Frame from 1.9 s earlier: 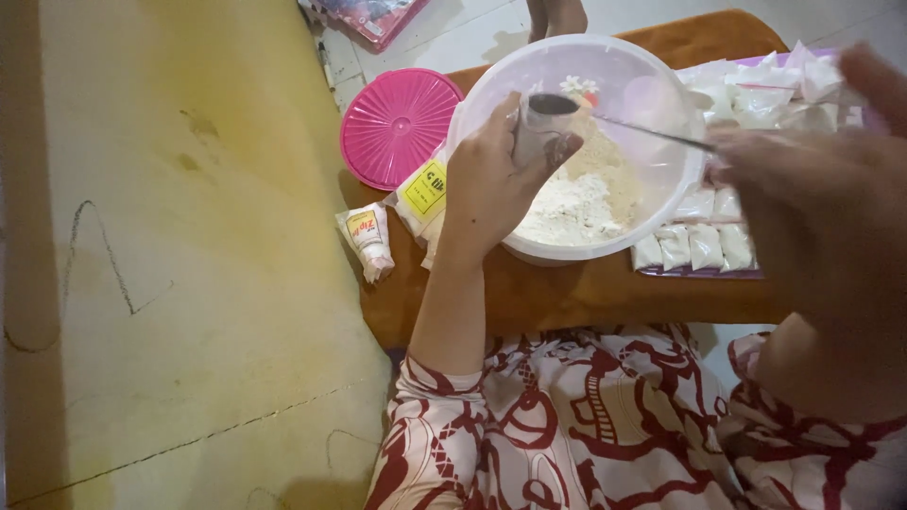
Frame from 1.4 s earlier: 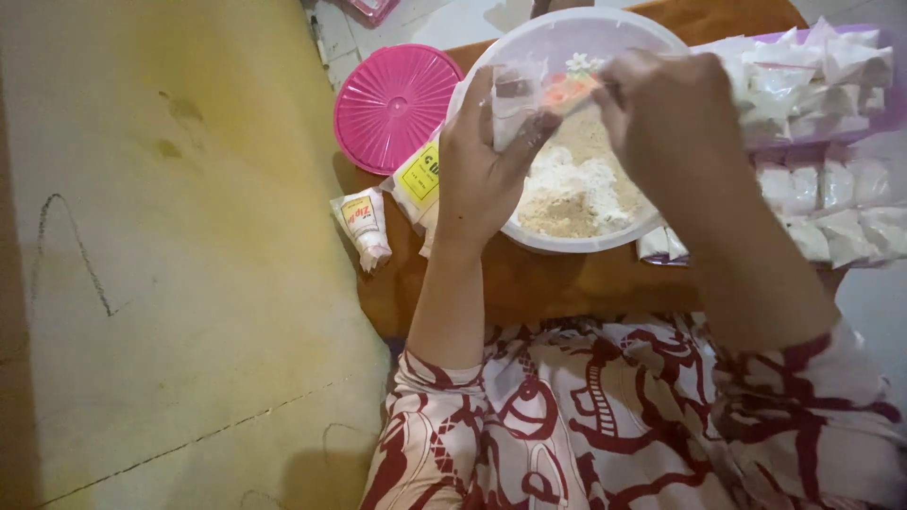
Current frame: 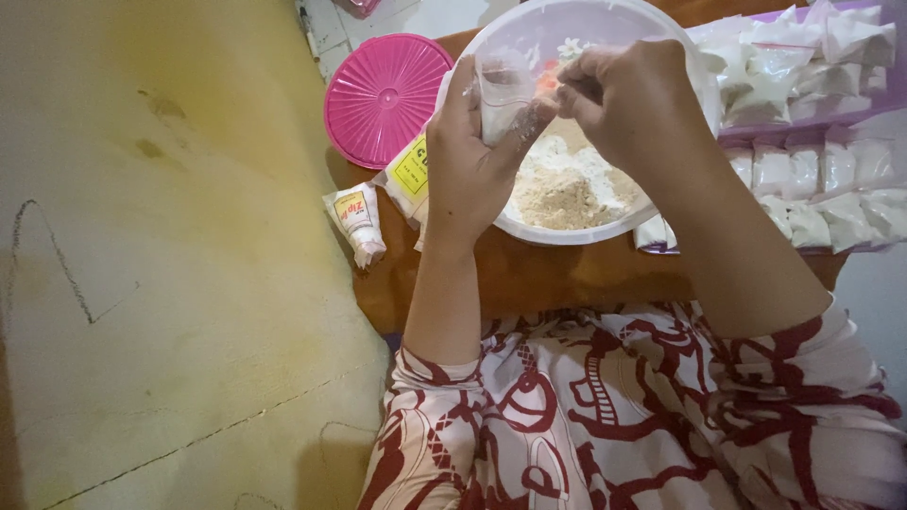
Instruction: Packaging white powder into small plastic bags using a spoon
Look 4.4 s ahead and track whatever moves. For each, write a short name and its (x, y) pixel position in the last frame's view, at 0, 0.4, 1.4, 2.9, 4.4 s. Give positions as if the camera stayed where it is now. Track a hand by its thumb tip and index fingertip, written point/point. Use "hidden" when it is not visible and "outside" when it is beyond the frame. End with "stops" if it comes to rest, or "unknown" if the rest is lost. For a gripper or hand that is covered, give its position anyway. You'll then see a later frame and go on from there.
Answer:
long metal spoon: (553, 98) (581, 83) (677, 92) (566, 97) (653, 76)
small clear zip bag: (503, 98) (508, 98) (553, 110) (501, 95) (506, 101)
left hand: (550, 112)/(508, 55) (557, 111)/(516, 74) (591, 131)/(522, 73) (551, 108)/(511, 65) (558, 112)/(517, 82)
right hand: (567, 94)/(567, 72) (643, 52)/(643, 38) (800, 73)/(809, 79) (581, 83)/(586, 78) (744, 41)/(746, 27)

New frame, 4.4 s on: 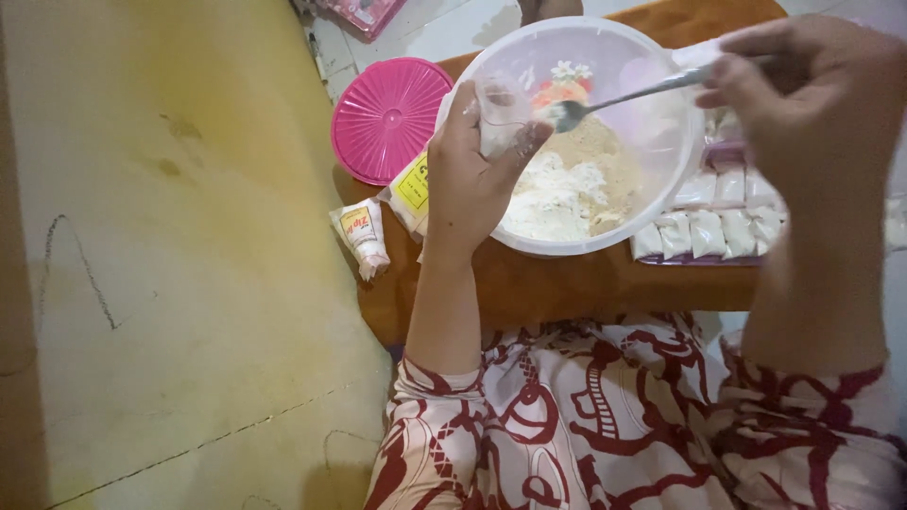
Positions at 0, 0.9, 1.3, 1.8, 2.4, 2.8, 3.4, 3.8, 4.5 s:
long metal spoon: (645, 92) (708, 77) (641, 133) (687, 79) (568, 104) (562, 118) (564, 116) (568, 107) (732, 36)
small clear zip bag: (502, 118) (552, 132) (538, 123) (505, 113) (489, 110) (490, 112) (492, 115) (492, 114) (539, 122)
left hand: (551, 128)/(512, 99) (586, 159)/(531, 96) (581, 144)/(515, 92) (539, 122)/(518, 83) (534, 125)/(504, 93) (534, 126)/(503, 83) (540, 128)/(508, 92) (543, 130)/(507, 90) (578, 145)/(509, 90)
right hand: (731, 59)/(732, 46) (886, 52)/(871, 24) (727, 162)/(752, 153) (783, 69)/(792, 40) (583, 93)/(591, 84) (580, 108)/(591, 110) (587, 102)/(590, 84) (602, 88)/(602, 73) outside/(878, 15)

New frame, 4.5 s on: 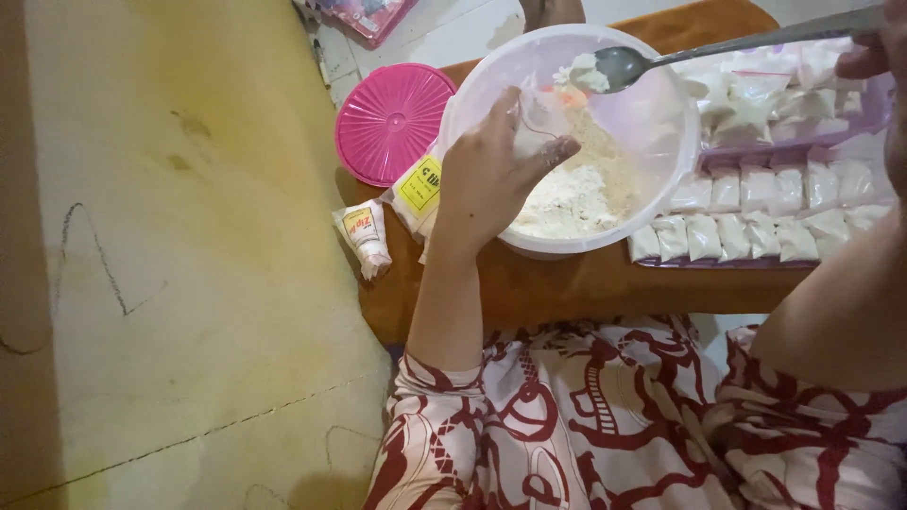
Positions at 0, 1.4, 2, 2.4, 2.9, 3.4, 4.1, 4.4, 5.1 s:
long metal spoon: (720, 47) (603, 95) (574, 111) (565, 101) (565, 110) (559, 108) (704, 47) (686, 80) (612, 101)
small clear zip bag: (537, 123) (512, 118) (507, 118) (511, 115) (510, 117) (505, 120) (542, 134) (545, 134) (529, 131)
left hand: (574, 145)/(509, 93) (535, 122)/(523, 89) (554, 132)/(520, 99) (555, 131)/(521, 99) (554, 133)/(520, 96) (549, 133)/(517, 101) (573, 156)/(512, 108) (576, 156)/(516, 106) (559, 146)/(509, 106)
right hand: (897, 23)/(854, 30) (652, 48)/(645, 39) (596, 94)/(597, 76) (589, 88)/(588, 82) (582, 106)/(583, 82) (587, 95)/(587, 70) (840, 22)/outside (814, 60)/(804, 49) unknown

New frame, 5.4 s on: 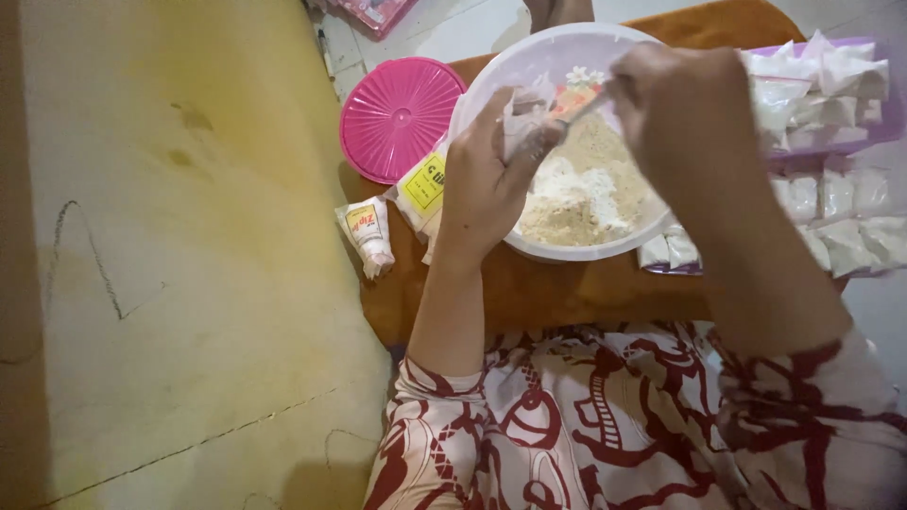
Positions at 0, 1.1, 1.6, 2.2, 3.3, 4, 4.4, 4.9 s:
long metal spoon: (590, 106) (567, 107) (571, 103) (588, 93) (670, 104) (582, 108) (566, 107) (557, 111)
small clear zip bag: (527, 119) (528, 115) (526, 115) (524, 118) (549, 131) (515, 122) stops
left hand: (559, 133)/(536, 105) (573, 137)/(541, 114) (572, 136)/(539, 112) (569, 136)/(535, 113) (589, 155)/(530, 107) (546, 132)/(524, 91) (555, 133)/(522, 95) (560, 131)/(528, 89)
right hand: (622, 75)/(620, 67) (587, 104)/(584, 79) (594, 91)/(594, 68) (642, 61)/(632, 49) (801, 87)/(808, 77) (623, 67)/(624, 67) (584, 81)/(593, 78) (570, 98)/(577, 83)

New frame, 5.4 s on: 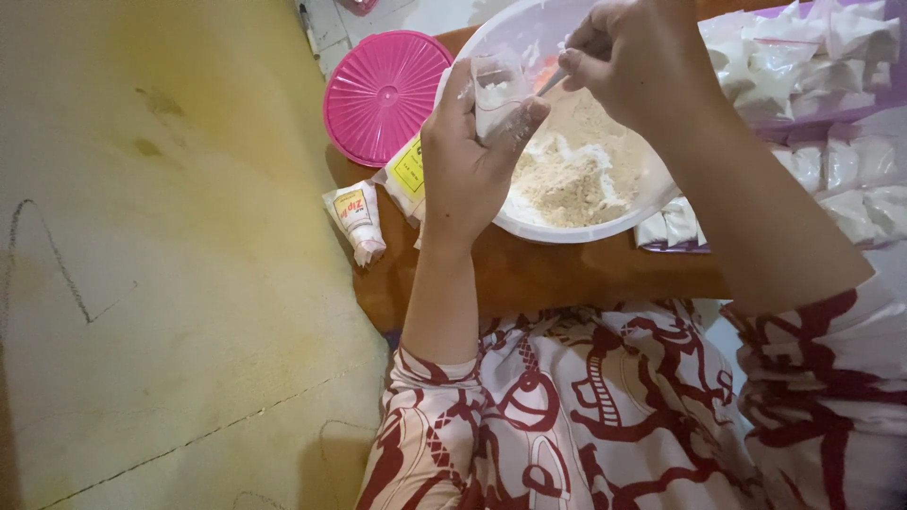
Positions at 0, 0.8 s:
right hand: (569, 57)/(574, 49) (587, 41)/(588, 41)

